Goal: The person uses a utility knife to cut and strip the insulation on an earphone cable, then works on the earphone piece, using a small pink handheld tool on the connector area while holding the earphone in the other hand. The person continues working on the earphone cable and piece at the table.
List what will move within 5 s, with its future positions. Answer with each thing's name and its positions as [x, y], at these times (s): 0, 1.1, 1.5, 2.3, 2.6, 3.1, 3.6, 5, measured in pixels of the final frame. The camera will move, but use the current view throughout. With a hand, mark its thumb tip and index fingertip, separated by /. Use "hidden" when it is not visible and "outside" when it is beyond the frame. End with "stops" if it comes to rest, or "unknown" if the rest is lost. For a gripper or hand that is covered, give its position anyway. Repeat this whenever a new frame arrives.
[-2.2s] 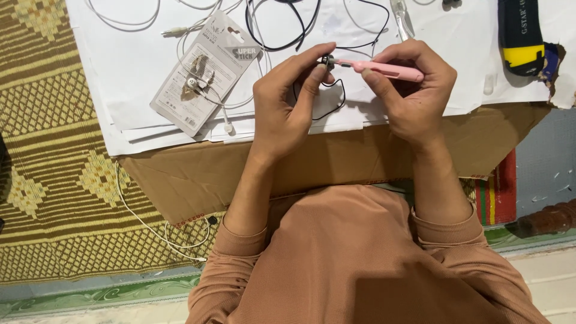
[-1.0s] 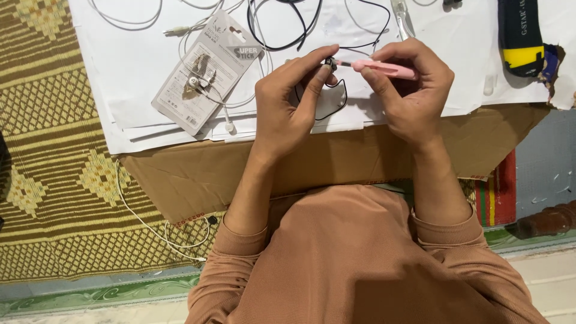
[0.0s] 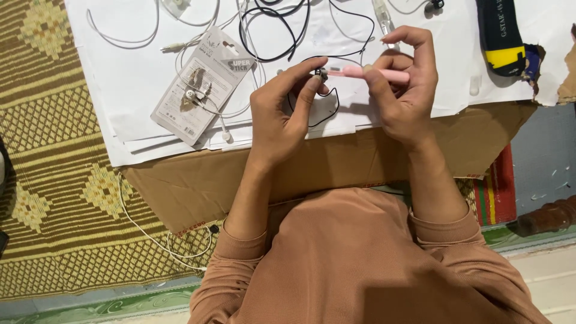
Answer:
pink handheld tool: [367, 74] [358, 77] [358, 74] [356, 72] [338, 74] [340, 78] [339, 77] [346, 66]
black wired earphones: [320, 74] [314, 70] [308, 66] [315, 71] [311, 73] [316, 72] [313, 66] [315, 71]
left hand: [319, 83]/[324, 60] [321, 86]/[320, 56] [315, 80]/[311, 51] [316, 88]/[316, 57] [314, 88]/[307, 63] [318, 87]/[316, 67] [313, 87]/[316, 56] [308, 71]/[314, 74]
right hand: [365, 72]/[390, 40] [356, 77]/[358, 79] [358, 72]/[361, 74] [368, 67]/[358, 77] [348, 64]/[346, 95] [350, 69]/[353, 101] [338, 87]/[339, 76] [348, 73]/[339, 58]

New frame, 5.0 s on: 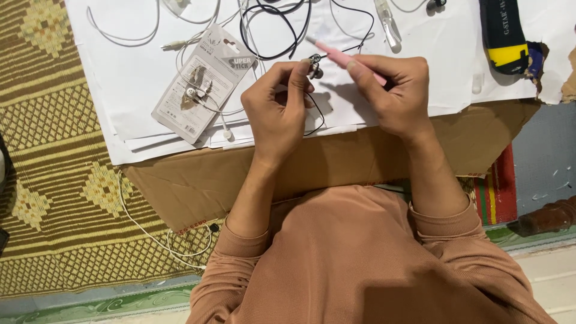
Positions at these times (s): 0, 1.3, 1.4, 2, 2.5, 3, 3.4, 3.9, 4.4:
right hand: [348, 70]/[339, 54] [348, 74]/[343, 63] [344, 77]/[341, 65] [343, 69]/[338, 60] [349, 76]/[344, 68] [346, 74]/[342, 64] [352, 65]/[344, 56] [348, 69]/[344, 58] [348, 76]/[346, 62]

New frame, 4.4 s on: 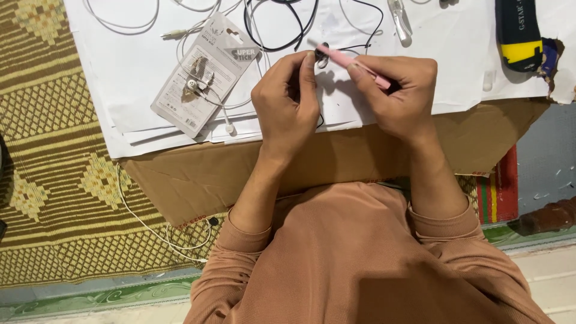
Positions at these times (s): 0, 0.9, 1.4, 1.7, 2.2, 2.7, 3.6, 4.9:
right hand: [353, 71]/[352, 56] [356, 62]/[354, 51] [358, 62]/[355, 49] [358, 58]/[349, 55] [354, 63]/[344, 59] [350, 67]/[344, 63] [352, 68]/[347, 55] [351, 61]/[348, 50]

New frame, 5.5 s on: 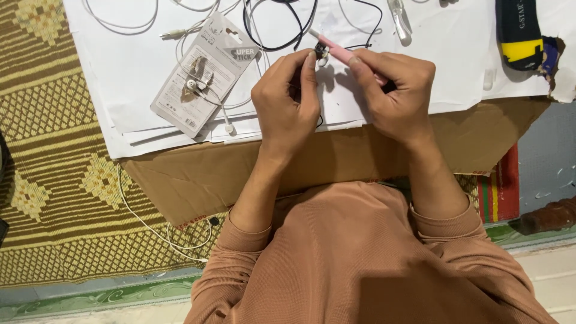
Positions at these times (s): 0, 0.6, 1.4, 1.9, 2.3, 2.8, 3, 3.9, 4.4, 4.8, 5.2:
pink handheld tool: [347, 58] [346, 63] [351, 67] [349, 60] [345, 66] [350, 58] [354, 51] [410, 26] [409, 27] stops
black wired earphones: [321, 53] [322, 56] [323, 62] [324, 60] [321, 65] [321, 62] [320, 61] [346, 52] [343, 51] [340, 53] [338, 54]
left hand: [313, 61]/[317, 55] [315, 65]/[319, 56] [312, 65]/[323, 64] [315, 64]/[320, 62] [314, 62]/[319, 65] [312, 59]/[316, 63] [313, 61]/[317, 61] [326, 64]/[323, 63] [351, 80]/[316, 49] [347, 72]/[335, 51] [344, 69]/[333, 58]
right hand: [350, 65]/[347, 52] [350, 68]/[347, 56] [350, 64]/[345, 65] [350, 66]/[347, 53] [348, 71]/[346, 58] [352, 66]/[351, 53] [350, 57]/[352, 49] [355, 38]/[383, 44] [351, 41]/[383, 46] [350, 45]/[383, 47] [345, 46]/[381, 50]

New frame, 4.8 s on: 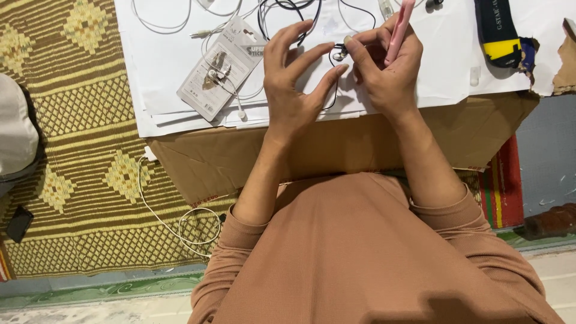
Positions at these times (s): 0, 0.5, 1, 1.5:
left hand: [346, 68]/[335, 49] [344, 66]/[333, 55] stops

